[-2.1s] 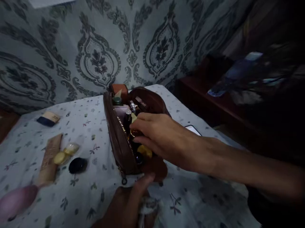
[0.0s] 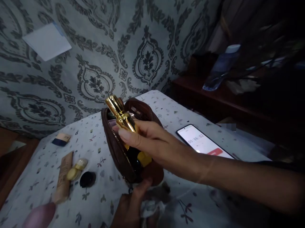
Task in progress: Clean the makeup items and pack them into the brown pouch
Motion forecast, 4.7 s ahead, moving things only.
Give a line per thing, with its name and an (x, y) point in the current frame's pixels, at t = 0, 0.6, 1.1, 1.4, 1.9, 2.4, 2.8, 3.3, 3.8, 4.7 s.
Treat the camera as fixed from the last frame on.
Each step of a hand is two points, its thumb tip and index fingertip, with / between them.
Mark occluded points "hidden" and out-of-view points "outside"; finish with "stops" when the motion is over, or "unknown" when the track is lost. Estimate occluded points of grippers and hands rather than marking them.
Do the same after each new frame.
gold cosmetic bottle: (123, 118) (119, 133) (119, 137) (119, 138) (121, 141) (122, 143) stops
white cleaning wipe: (152, 212) (150, 214) (149, 214) (149, 214) (150, 214) (140, 219) (101, 183) (108, 188) (110, 192) (96, 203)
left hand: (153, 202)/(156, 181) (156, 214)/(154, 176) (159, 218)/(155, 177) (157, 215)/(153, 177) (157, 214)/(153, 176) (145, 206)/(137, 174) (105, 163)/(102, 159) (112, 168)/(107, 161) (112, 168)/(108, 162) (98, 199)/(103, 190)
right hand: (115, 131)/(117, 141) (114, 140)/(114, 142) (120, 149)/(115, 149) (125, 147)/(119, 145) (126, 148)/(121, 145) (142, 155)/(130, 156) (135, 145)/(121, 142) (121, 136)/(114, 139) (122, 131)/(115, 133) (89, 190)/(108, 196)

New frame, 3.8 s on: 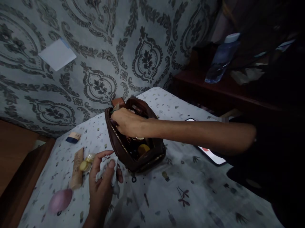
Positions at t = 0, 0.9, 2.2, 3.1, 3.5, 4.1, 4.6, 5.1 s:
beige foundation bottle with navy cap: (73, 137) (73, 137) (73, 137) (82, 164) (91, 194) (110, 205) (107, 202) (109, 194)
white cleaning wipe: (113, 176) (104, 188) (65, 157) (74, 187) (81, 215) (95, 197) (94, 194) (94, 197)
left hand: (114, 157)/(111, 153) (105, 185)/(109, 178) (65, 159)/(67, 158) unknown
right hand: (122, 127)/(116, 129) (95, 170)/(109, 175) (105, 193)/(104, 199) (101, 193)/(98, 193) (91, 197)/(82, 191) (105, 194)/(102, 189) outside/(106, 186) (100, 215)/(109, 181)

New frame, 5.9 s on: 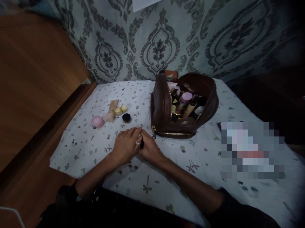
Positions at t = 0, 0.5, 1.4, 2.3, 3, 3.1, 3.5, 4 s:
beige foundation bottle with navy cap: (140, 141) (129, 141) (136, 141) (130, 137) (131, 135) (131, 134) (140, 138) (137, 132)
white cleaning wipe: (133, 133) (124, 132) (132, 141) (122, 132) (126, 139) (127, 140) hidden hidden
left hand: (140, 136)/(141, 129) (126, 128)/(130, 123) (134, 137)/(134, 130) (123, 127)/(129, 126) (128, 139)/(130, 126) (127, 138)/(129, 127) (138, 145)/(140, 132) (139, 137)/(137, 127)
right hand: (133, 144)/(132, 135) (132, 149)/(131, 135) (133, 146)/(132, 134) (130, 143)/(133, 131) (131, 138)/(136, 128) (131, 138)/(134, 129) (137, 140)/(135, 129) (135, 142)/(135, 126)

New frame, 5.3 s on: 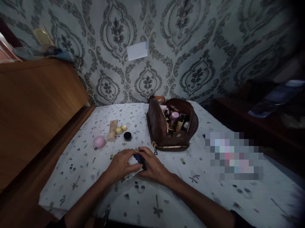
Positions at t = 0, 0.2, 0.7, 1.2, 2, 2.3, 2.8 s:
beige foundation bottle with navy cap: (138, 159) (138, 160) (140, 157) (135, 167) (140, 153) (140, 160) (141, 155)
white cleaning wipe: (132, 161) (133, 166) (138, 164) (127, 167) (134, 161) (134, 167) (130, 158)
left hand: (141, 164)/(139, 157) (139, 161)/(136, 158) (139, 155)/(137, 154) (135, 150)/(133, 155) (144, 162)/(136, 146) (143, 169)/(136, 147) (124, 162)/(135, 146)
right hand: (136, 174)/(134, 154) (136, 173)/(134, 155) (135, 170)/(135, 152) (133, 178)/(132, 155) (141, 159)/(141, 151) (144, 151)/(138, 155) (146, 153)/(143, 147)

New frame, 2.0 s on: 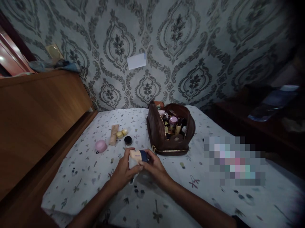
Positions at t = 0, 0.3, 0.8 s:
beige foundation bottle with navy cap: (139, 156) (139, 163) (140, 159)
left hand: (143, 165)/(136, 150) (142, 172)/(135, 150) (124, 166)/(135, 149)
right hand: (139, 162)/(140, 154) (142, 154)/(137, 158) (144, 156)/(142, 151)

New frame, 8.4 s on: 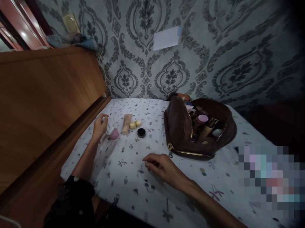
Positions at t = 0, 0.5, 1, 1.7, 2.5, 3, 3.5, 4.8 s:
pink egg-shaped case: (113, 134) hidden hidden (145, 156) (143, 149) (142, 156) (141, 160) (145, 158)
white cleaning wipe: (107, 129) (120, 141) (149, 159) (137, 154) (145, 170) (140, 169) hidden (138, 165)
left hand: (109, 118)/(111, 118) (123, 136)/(123, 134) (148, 149)/(147, 154) (138, 140)/(140, 138) (143, 157)/(139, 142) (137, 148)/(140, 152) unknown
right hand: (146, 163)/(141, 163) (138, 164)/(136, 154) (150, 157)/(143, 152) (153, 156)/(144, 158) (148, 160)/(145, 148) (144, 168)/(143, 151) (139, 174)/(143, 150) (142, 172)/(145, 160)

